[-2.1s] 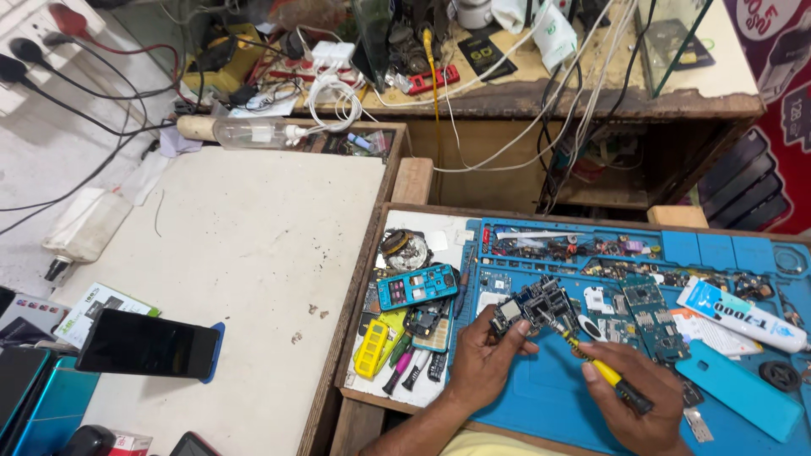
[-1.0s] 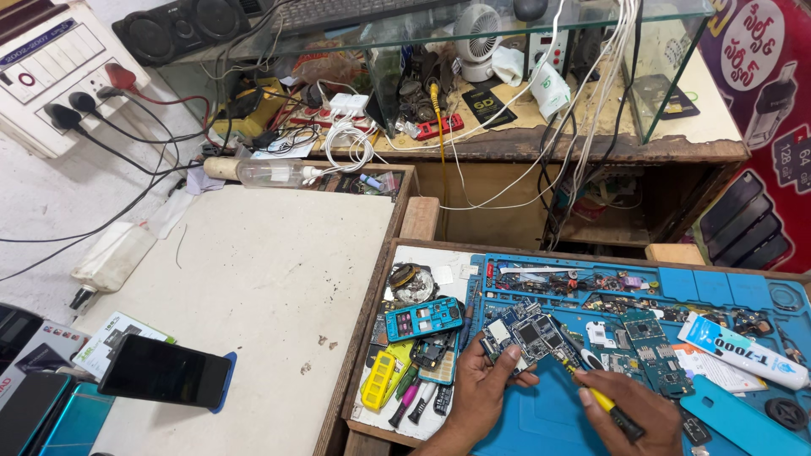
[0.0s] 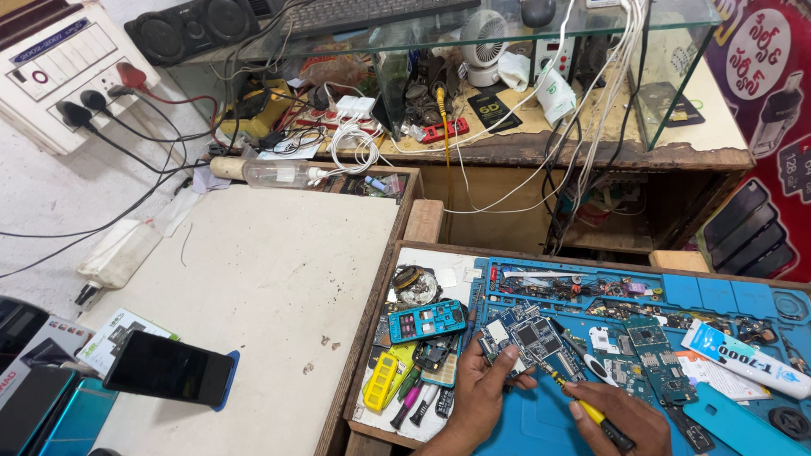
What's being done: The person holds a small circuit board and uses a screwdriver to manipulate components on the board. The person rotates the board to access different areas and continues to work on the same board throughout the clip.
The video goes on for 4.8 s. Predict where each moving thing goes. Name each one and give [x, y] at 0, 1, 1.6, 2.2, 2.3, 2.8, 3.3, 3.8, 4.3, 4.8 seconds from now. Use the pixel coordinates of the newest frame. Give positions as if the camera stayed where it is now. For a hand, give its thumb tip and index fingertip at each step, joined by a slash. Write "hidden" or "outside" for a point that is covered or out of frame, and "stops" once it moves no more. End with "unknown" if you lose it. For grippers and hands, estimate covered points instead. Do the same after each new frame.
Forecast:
blue circuit board: [521, 336] [514, 338] [520, 344] [521, 342] [520, 339] [536, 347] [540, 345] [527, 342] [521, 341] [527, 352]
yellow and black screwdriver: [583, 404] [588, 409] [589, 398] [595, 399] [595, 399] [604, 407] [593, 409] [579, 416] [589, 408] [593, 404]
left hand: [512, 348]/[516, 337] [505, 345]/[508, 331] [509, 353]/[517, 347] [509, 350]/[516, 342] [510, 349]/[519, 342] [527, 363]/[533, 356] [532, 362]/[538, 355] [519, 355]/[527, 349] [512, 349]/[518, 339] [516, 354]/[525, 348]
right hand: [576, 409]/[572, 389] [579, 412]/[577, 389] [581, 405]/[577, 382] [586, 402]/[583, 381] [586, 402]/[585, 381] [593, 408]/[594, 387] [583, 411]/[581, 389] [571, 419]/[568, 392] [579, 412]/[579, 390] [585, 409]/[583, 384]

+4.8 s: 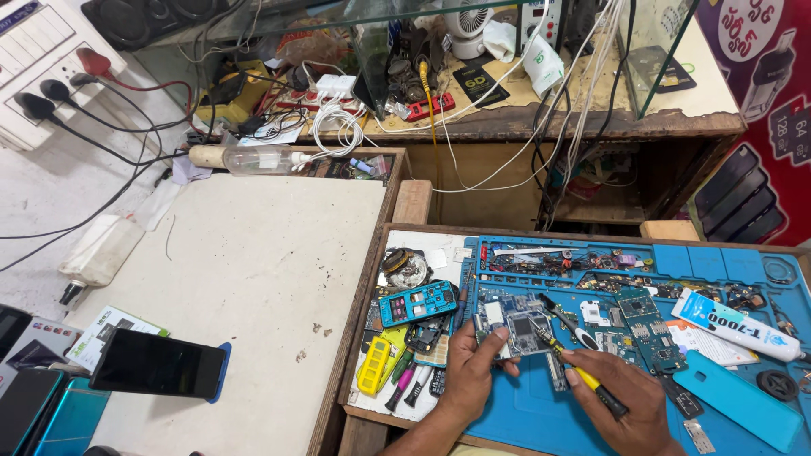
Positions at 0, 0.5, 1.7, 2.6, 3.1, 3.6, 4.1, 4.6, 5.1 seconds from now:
yellow and black screwdriver: [580, 372] [582, 371] [566, 380] [571, 381] [577, 372] [587, 375] [584, 365] [585, 378] [571, 378]
left hand: [504, 329]/[512, 322] [499, 326]/[507, 322] [502, 325]/[508, 322] [493, 323]/[504, 316] [497, 320]/[504, 312] [495, 325]/[501, 307] [505, 328]/[515, 326] [518, 337]/[524, 330] [515, 335]/[511, 316]
right hand: [573, 378]/[570, 354] [574, 377]/[571, 354] [560, 385]/[556, 366] [565, 388]/[562, 365] [569, 378]/[565, 356] [577, 379]/[576, 357] [577, 373]/[574, 349] [575, 379]/[571, 359] [560, 380]/[561, 360]

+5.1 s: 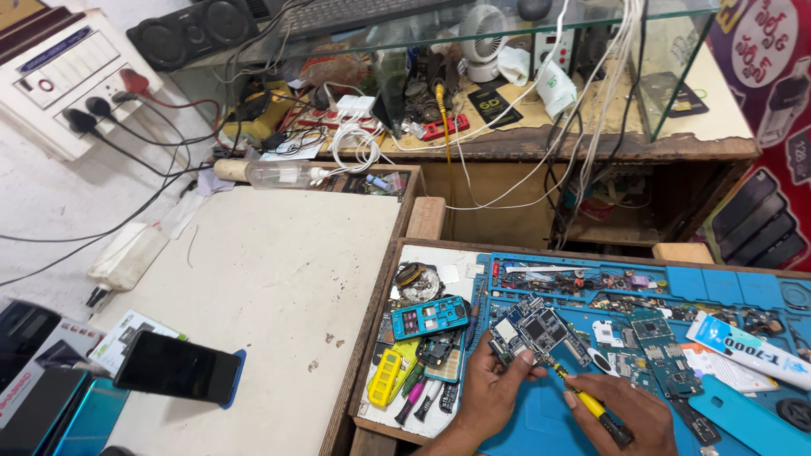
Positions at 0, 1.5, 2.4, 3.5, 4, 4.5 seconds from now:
yellow and black screwdriver: [584, 399] [587, 387] [569, 399] [568, 404] [572, 399] [583, 402]
left hand: [528, 353]/[524, 334] [526, 351]/[533, 347] [523, 350]/[530, 348] [521, 347]/[527, 347] [508, 339]/[517, 335] [504, 341]/[515, 336]
right hand: [574, 401]/[574, 381] [578, 388]/[573, 368] [561, 398]/[556, 376] [558, 401]/[552, 380] [565, 397]/[559, 377] [572, 400]/[568, 379]

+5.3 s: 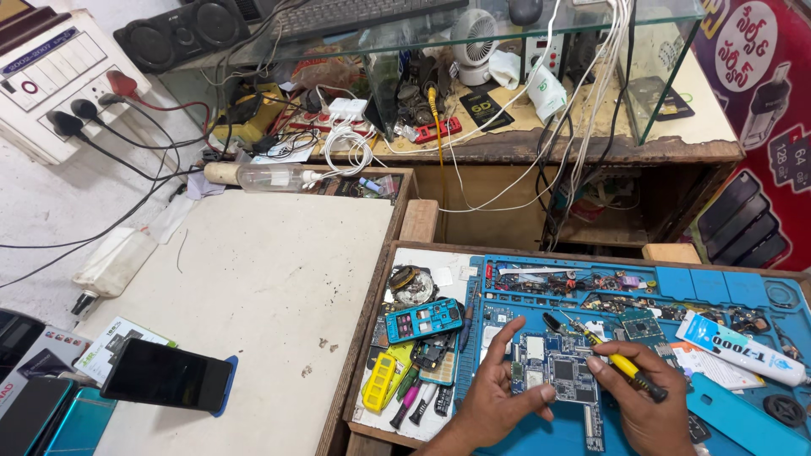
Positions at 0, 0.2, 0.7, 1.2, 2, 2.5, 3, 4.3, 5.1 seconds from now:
blue circuit board: [554, 367] [553, 369] [549, 371] [518, 342] [527, 348] [517, 344] [519, 344] [528, 346] [543, 357]
yellow and black screwdriver: [613, 357] [613, 359] [610, 359] [611, 377] [605, 387] [597, 389] [595, 391] [572, 406] [621, 382]
left hand: [544, 390]/[521, 325] [559, 412]/[525, 324] [560, 413]/[529, 335] [532, 373]/[488, 308] [540, 383]/[499, 314] [534, 375]/[491, 309] [535, 377]/[494, 311] [541, 379]/[509, 316] [549, 390]/[523, 330]
right hand: [595, 365]/[597, 351] [593, 366]/[594, 351] [601, 361]/[594, 351] [597, 377]/[593, 354] [587, 384]/[584, 363] [580, 383]/[574, 369] [576, 386]/[570, 368] [560, 394]/[554, 376] [600, 371]/[590, 360]

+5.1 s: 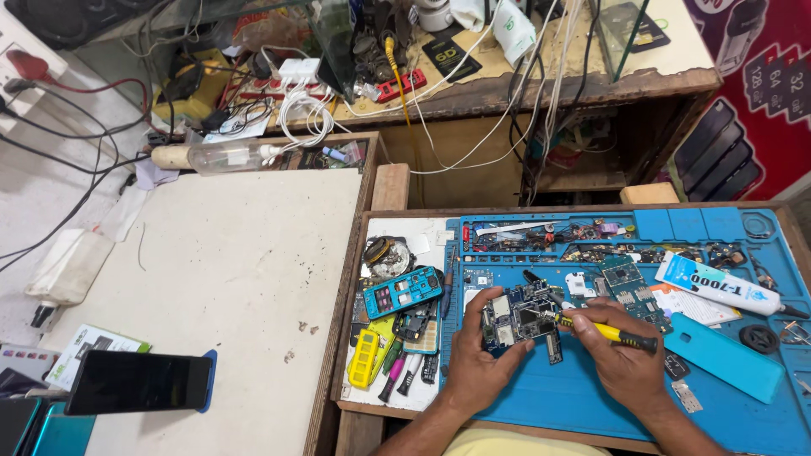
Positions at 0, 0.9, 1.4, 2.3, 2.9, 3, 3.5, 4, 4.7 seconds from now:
blue circuit board: [521, 314] [497, 303] [499, 304] [507, 308] [509, 311] [508, 311] [508, 312] [511, 313] [516, 316]
yellow and black screwdriver: [599, 329] [571, 344] [573, 344] [553, 360] [555, 357] [555, 358] [556, 355] [586, 337] [610, 326]
left hand: [529, 346]/[499, 289] [516, 331]/[471, 276] [517, 332]/[474, 275] [520, 339]/[483, 280] [522, 342]/[487, 280] [523, 342]/[486, 281] [524, 343]/[487, 281] [523, 343]/[488, 285] [527, 345]/[499, 292]
right hand: [578, 321]/[569, 311] [553, 337]/[550, 325] [554, 336]/[551, 323] [541, 350]/[538, 338] [542, 348]/[540, 334] [541, 348]/[538, 336] [539, 345]/[540, 336] [567, 333]/[569, 321] [587, 313]/[579, 310]

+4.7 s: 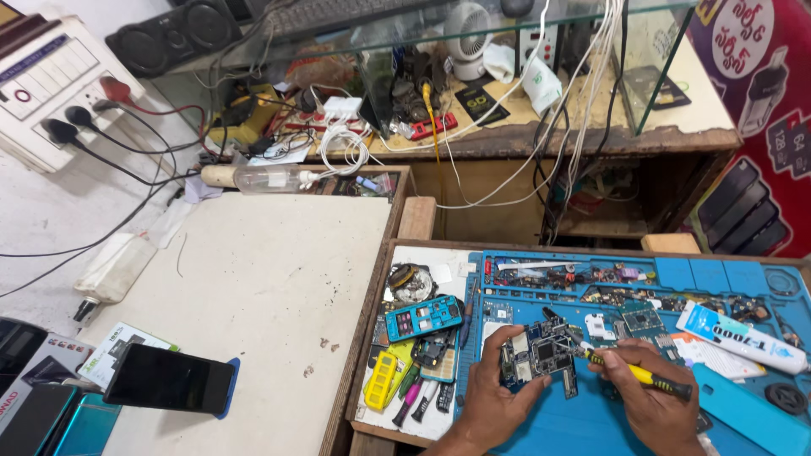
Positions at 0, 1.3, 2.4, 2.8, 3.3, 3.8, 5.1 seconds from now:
blue circuit board: [537, 351] [529, 344] [532, 348] [530, 346] [521, 339] [517, 335] [533, 350]
yellow and black screwdriver: [632, 371] [571, 404] [569, 404] [567, 407] [586, 394] [608, 373] [597, 388]
left hand: [548, 381]/[522, 326] [541, 375]/[505, 312] [545, 376]/[511, 316] [541, 377]/[506, 314] [538, 370]/[498, 309] [534, 368]/[494, 307] [546, 383]/[517, 320]
right hand: [609, 356]/[601, 352] [555, 392]/[557, 381] [554, 392]/[555, 382] [550, 392]/[553, 385] [564, 381]/[564, 376] [588, 365]/[587, 358] [576, 380]/[577, 370]

